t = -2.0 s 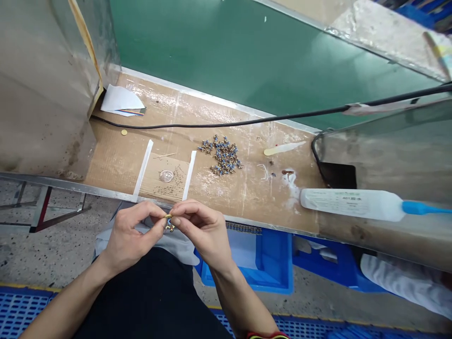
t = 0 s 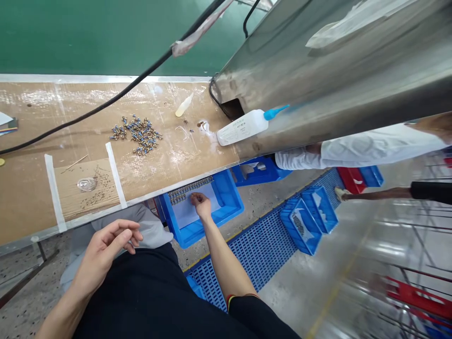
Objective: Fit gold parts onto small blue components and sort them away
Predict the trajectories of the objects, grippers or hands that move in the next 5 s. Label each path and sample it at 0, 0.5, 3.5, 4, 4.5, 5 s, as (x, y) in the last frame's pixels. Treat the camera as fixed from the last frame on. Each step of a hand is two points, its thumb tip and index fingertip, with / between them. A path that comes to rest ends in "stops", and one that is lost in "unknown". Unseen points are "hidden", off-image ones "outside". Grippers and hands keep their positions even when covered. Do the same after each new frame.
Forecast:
small blue and gold component: hidden hidden (128, 173) (91, 189) (85, 193) (85, 193)
small gold disc: hidden hidden hidden hidden outside (45, 255)
right hand: (191, 190)/(192, 195) (189, 192)/(190, 194) (134, 176)/(129, 176) (98, 188)/(91, 188) (95, 191)/(84, 194) (95, 190)/(84, 193)

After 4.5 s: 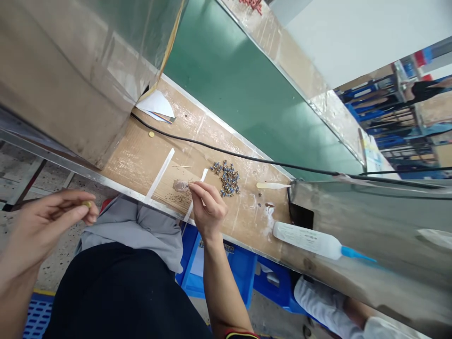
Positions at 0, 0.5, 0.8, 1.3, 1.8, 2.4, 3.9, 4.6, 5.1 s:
small blue and gold component: (186, 186) (189, 186) (188, 189) (189, 188) (191, 186) (192, 187) (179, 210) (177, 213) (178, 217)
small gold disc: (86, 204) (134, 203) (153, 195) (152, 194) (151, 195) (152, 194) (173, 209) (174, 211) hidden
left hand: (87, 204)/(89, 198) (138, 207)/(141, 200) (155, 198)/(158, 191) (154, 197)/(156, 190) (155, 197)/(156, 191) (155, 197)/(156, 189) (173, 212)/(180, 204) (172, 213)/(181, 206) (174, 215)/(183, 208)
right hand: (194, 190)/(188, 186) (196, 190)/(190, 186) (195, 192)/(189, 189) (195, 193)/(189, 189) (198, 189)/(193, 185) (198, 189)/(194, 186) (184, 214)/(184, 212) (185, 218)/(182, 214) (185, 219)/(183, 215)

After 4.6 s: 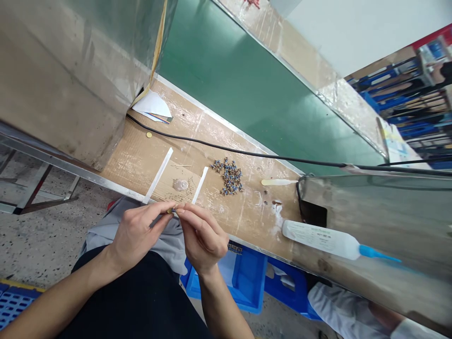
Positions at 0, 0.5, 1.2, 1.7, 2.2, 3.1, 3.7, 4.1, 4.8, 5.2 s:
small blue and gold component: (174, 212) (175, 215) (177, 223) (179, 225) (181, 229) (210, 241) (217, 244) (214, 242) hidden hidden
small gold disc: (171, 210) hidden hidden (180, 215) (180, 219) hidden hidden hidden hidden hidden
left hand: (170, 212)/(178, 205) (172, 213)/(179, 206) (172, 218)/(183, 215) (172, 217)/(182, 215) (174, 219)/(181, 222) (191, 226)/(188, 229) (187, 236)/(181, 231) (187, 236)/(179, 233) (184, 234)/(178, 233) (177, 230)/(172, 229)
right hand: (182, 216)/(177, 212) (182, 218)/(179, 213) (179, 231)/(180, 231) (189, 219)/(188, 214) (185, 222)/(184, 221) (192, 235)/(191, 231) (220, 240)/(219, 241) (216, 238)/(215, 239) (265, 260)/(246, 254) (230, 194)/(220, 185)

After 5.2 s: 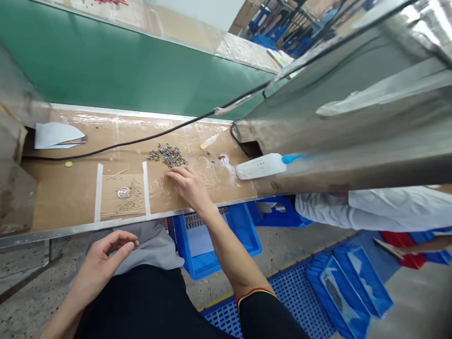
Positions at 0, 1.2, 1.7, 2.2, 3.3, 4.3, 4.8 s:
small blue and gold component: hidden hidden (163, 187) (164, 189) (125, 196) stops
right hand: (174, 179)/(163, 176) (158, 190)/(160, 190) (163, 181)/(162, 181) (163, 185)/(163, 185) (133, 195)/(123, 196) stops

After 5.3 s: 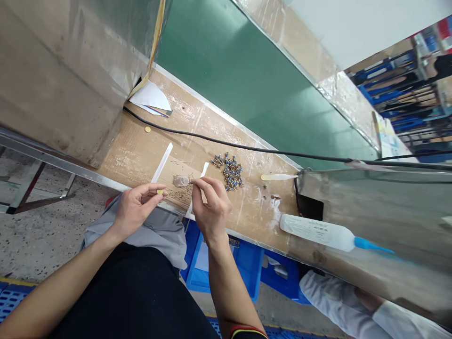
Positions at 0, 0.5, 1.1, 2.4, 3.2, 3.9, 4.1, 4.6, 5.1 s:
small blue and gold component: (190, 181) (191, 180) (181, 204) (179, 209) (181, 212) (180, 213) (180, 215) (183, 222) (185, 222)
small gold disc: (160, 191) (160, 191) (172, 203) (175, 207) hidden hidden (178, 207) (182, 212) (185, 214)
left hand: (164, 195)/(165, 188) (164, 194)/(165, 187) (173, 208)/(179, 198) (174, 210)/(184, 199) (175, 211)/(187, 204) (173, 210)/(185, 207) (175, 210)/(182, 202) (177, 213)/(183, 213) (178, 214)/(183, 216)
right hand: (198, 185)/(190, 182) (199, 185)/(192, 181) (189, 207)/(186, 206) (188, 214)/(181, 210) (183, 222)/(183, 220) (180, 224)/(181, 222) (194, 216)/(195, 208) (186, 214)/(185, 213) (190, 216)/(189, 215)

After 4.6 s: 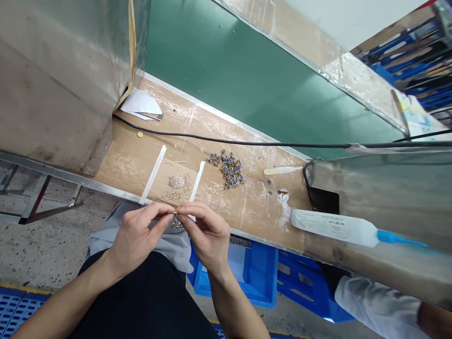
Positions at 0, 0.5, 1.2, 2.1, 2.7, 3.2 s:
small blue and gold component: (176, 222) (179, 222) (197, 226) (228, 244) (222, 241) hidden
small gold disc: (175, 213) (179, 215) (197, 218) hidden hidden hidden
left hand: (170, 214)/(176, 214) (173, 215)/(178, 217) (193, 220)/(193, 222) (189, 225)/(184, 221) stops
right hand: (180, 215)/(177, 213) (184, 216)/(182, 216) (203, 223)/(204, 221) (230, 237)/(228, 240) (225, 236)/(224, 238) (239, 239)/(232, 243)

